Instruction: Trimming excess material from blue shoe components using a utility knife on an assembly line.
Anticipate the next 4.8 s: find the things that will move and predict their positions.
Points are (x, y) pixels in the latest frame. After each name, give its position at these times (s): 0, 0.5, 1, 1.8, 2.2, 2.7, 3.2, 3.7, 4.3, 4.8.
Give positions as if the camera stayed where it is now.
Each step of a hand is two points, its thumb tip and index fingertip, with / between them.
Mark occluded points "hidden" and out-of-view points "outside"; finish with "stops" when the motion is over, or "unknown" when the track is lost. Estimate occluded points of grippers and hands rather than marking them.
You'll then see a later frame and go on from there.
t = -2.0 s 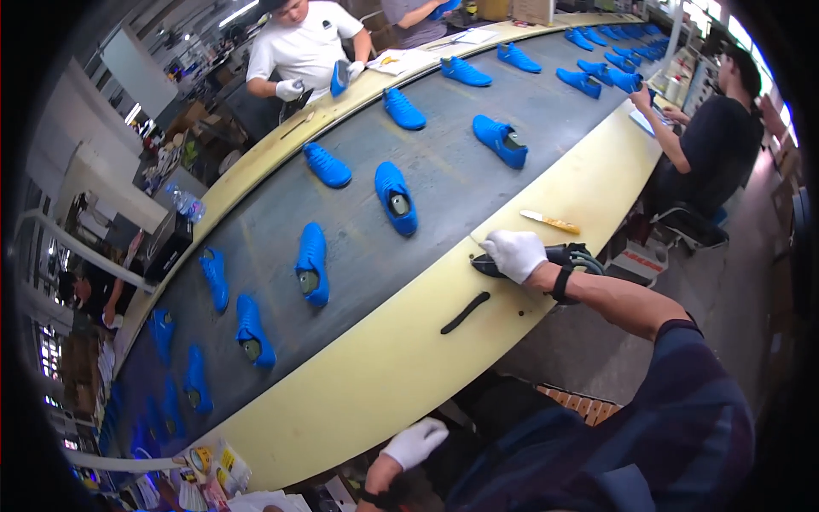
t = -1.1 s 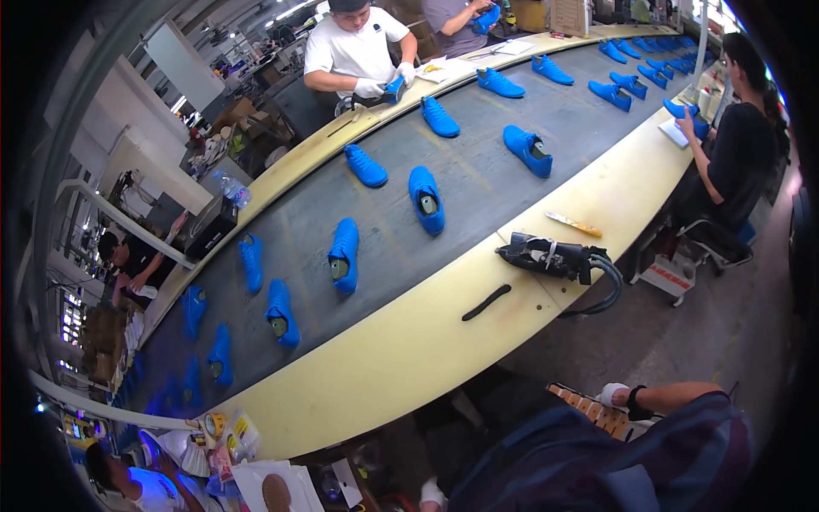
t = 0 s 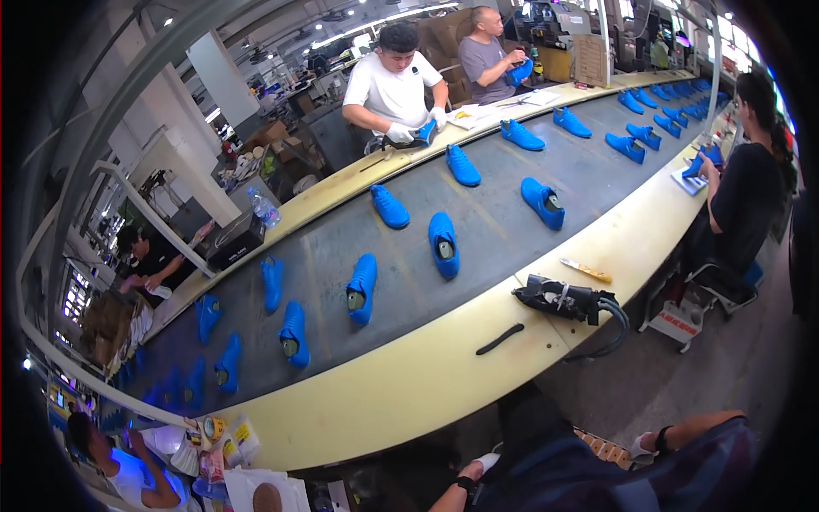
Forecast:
blue shoe on a last: (362, 289) (362, 289) (362, 289) (362, 289) (352, 288) (402, 336) (457, 345) (460, 339) (464, 337) (470, 350)
left hand: (486, 449)/(496, 452) (492, 408)/(498, 417) (504, 414)/(504, 420) (378, 346)/(368, 348) (360, 308)/(340, 303) (409, 361)/(391, 348) (460, 388)/(449, 388) (461, 384)/(447, 377) (466, 380)/(443, 363) (470, 383)/(447, 374)
right hand: (622, 457)/(623, 453) (613, 441)/(618, 439) (620, 437)/(626, 434) (552, 383)/(552, 381) (529, 374)/(542, 376) (519, 370)/(533, 371) (453, 391)/(448, 374) (455, 377)/(455, 371) (475, 379)/(460, 370) (547, 279)/(549, 269)

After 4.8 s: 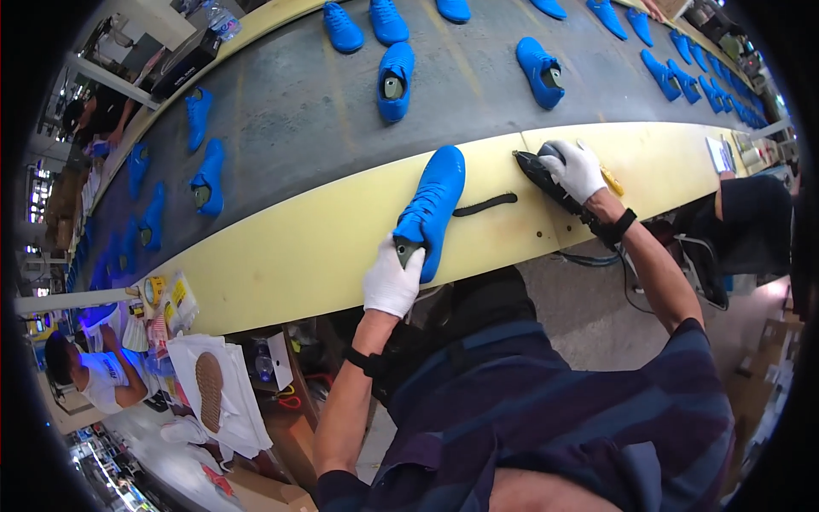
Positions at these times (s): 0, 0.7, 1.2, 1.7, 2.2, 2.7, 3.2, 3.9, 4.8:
blue shoe on a last: (429, 211) (423, 208) (423, 207) (420, 212) (421, 211) (443, 206) (473, 235) (452, 212) (467, 206)
black handheld iron with hose: (558, 182) (448, 220) (456, 225) (452, 228) (449, 203) (573, 167) (573, 172) (514, 193) (589, 174)
left hand: (421, 253)/(394, 233) (413, 248)/(399, 241) (416, 247)/(401, 242) (412, 252)/(404, 248) (415, 248)/(403, 240) (424, 259)/(399, 215) (456, 284)/(445, 240) (459, 271)/(408, 234) (476, 237)/(450, 219)
right hand: (545, 158)/(550, 147) (433, 240)/(454, 227) (441, 244)/(461, 235) (441, 245)/(461, 236) (440, 223)/(456, 213) (543, 149)/(555, 145) (549, 151)/(560, 150) (503, 213)/(516, 194) (554, 146)/(566, 147)

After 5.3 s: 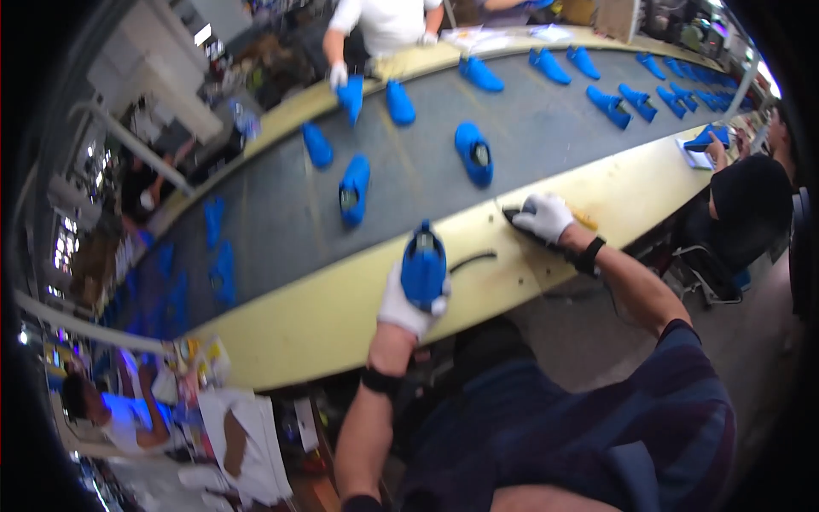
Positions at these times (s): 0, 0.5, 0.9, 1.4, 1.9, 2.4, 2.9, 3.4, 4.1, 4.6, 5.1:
blue shoe on a last: (424, 266) (444, 248) (373, 275) (279, 240) stops
blue shoe on a last: (353, 189) (353, 189) (353, 189) (353, 189) (340, 161) (338, 182) (421, 252) (444, 248) (434, 258) (449, 244) (450, 260)
black handheld iron with hose: (537, 227) (489, 242) (531, 227) (524, 225) (529, 222) (532, 222) (553, 223) stops
left hand: (403, 258)/(435, 259) (420, 242)/(457, 245) (361, 296)/(404, 294) (265, 273)/(289, 265) (344, 212)/(322, 212) (352, 228)/(353, 227) (437, 310)/(410, 289) (441, 311)/(424, 304) (447, 310)/(419, 287) (454, 303)/(421, 276) (434, 310)/(421, 300)
right hand: (518, 218)/(531, 213) (485, 266)/(502, 244) (516, 224)/(531, 216) (508, 223)/(523, 219) (513, 220)/(527, 217) (516, 218)/(530, 215) (441, 293)/(437, 270) (430, 305)/(426, 297) (454, 318)/(442, 306) (478, 342)/(466, 336) (538, 210)/(545, 201)

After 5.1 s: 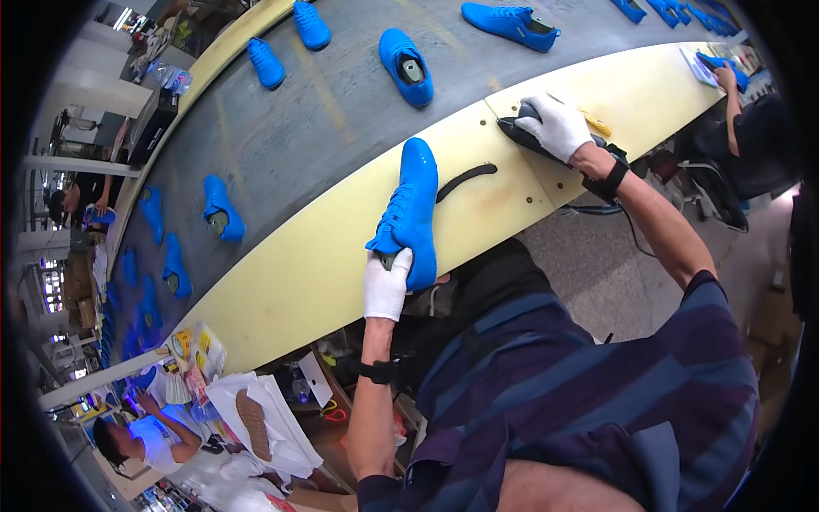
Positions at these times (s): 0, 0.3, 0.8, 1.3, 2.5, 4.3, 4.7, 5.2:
blue shoe on a last: (409, 214) (409, 217) (408, 216) (410, 212) (404, 216) (415, 210) (411, 208) (431, 198)
black handheld iron with hose: (543, 137) (505, 152) (427, 225) (430, 226) (432, 238) (440, 196) (446, 247) (498, 178)
left hand: (406, 249)/(389, 236) (406, 247)/(400, 238) (413, 251)/(401, 238) (413, 250)/(404, 238) (407, 255)/(412, 255) (419, 250)/(403, 255) (415, 252)/(405, 257) (431, 249)/(399, 241)
right hand: (522, 117)/(530, 104) (482, 172)/(497, 154) (422, 247)/(442, 224) (426, 248)/(451, 227) (429, 256)/(453, 235) (435, 219)/(459, 200) (450, 272)/(469, 244) (487, 198)/(510, 183)

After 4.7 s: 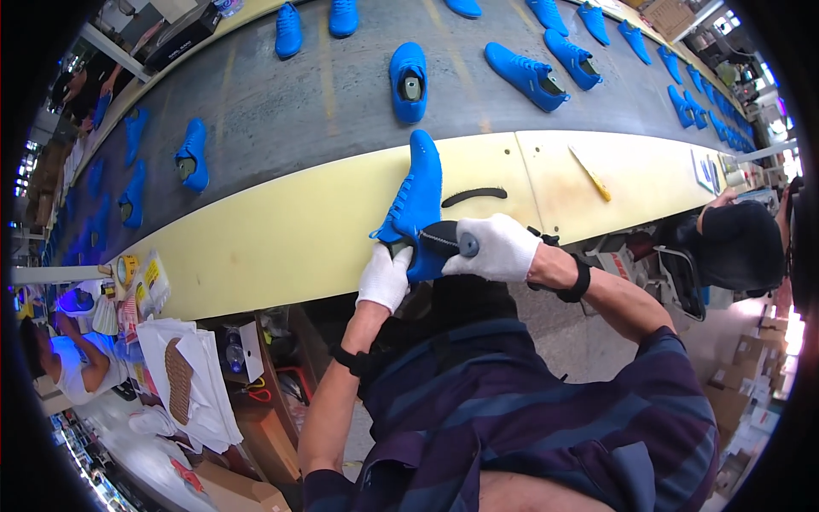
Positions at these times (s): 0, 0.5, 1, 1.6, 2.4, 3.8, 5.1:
blue shoe on a last: (415, 205) (441, 201) (460, 205) (472, 214) (472, 206) (472, 200) (490, 207)
black handheld iron with hose: (461, 243) (521, 199) (520, 184) (511, 191) (511, 181) (555, 175) (583, 170)
left hand: (410, 246)/(395, 249) (430, 247)/(398, 230) (452, 268)/(439, 213) (462, 276)/(463, 227) (459, 275)/(458, 220) (462, 270)/(455, 215) (484, 273)/(481, 226)
right hand: (450, 270)/(472, 251) (500, 215)/(521, 210) (503, 202)/(524, 195) (498, 206)/(516, 199) (496, 202)/(517, 194) (528, 184)/(543, 180) (559, 145)/(566, 150)

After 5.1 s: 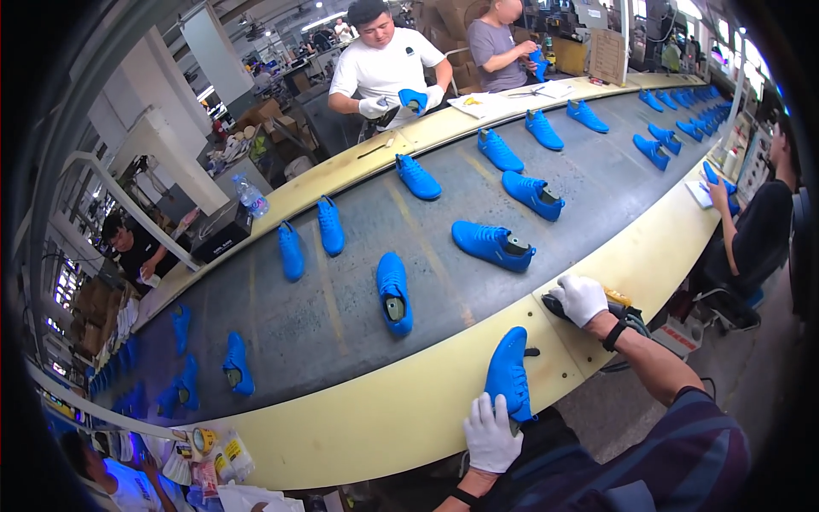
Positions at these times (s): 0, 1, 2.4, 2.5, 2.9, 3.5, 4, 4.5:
blue shoe on a last: (508, 374) (514, 378) (497, 386) (496, 403) (485, 421) (489, 409) (489, 406) (485, 425)
black handheld iron with hose: (578, 307) (618, 306) (618, 306) (618, 306) (618, 306) (618, 306) (602, 314) (600, 314)
left hand: (516, 428)/(500, 396) (473, 402)/(449, 374) (479, 389)/(483, 396) (469, 400)/(495, 397) (446, 426)/(492, 413) (442, 393)/(478, 381) (448, 384)/(482, 378) (447, 406)/(481, 396)
right hand: (555, 290)/(564, 290) (633, 70)/(617, 93) (511, 405)/(512, 398) (514, 420)/(513, 416) (514, 420)/(508, 416) (600, 266)/(603, 249) (583, 292)/(587, 277) (583, 294)/(587, 280)

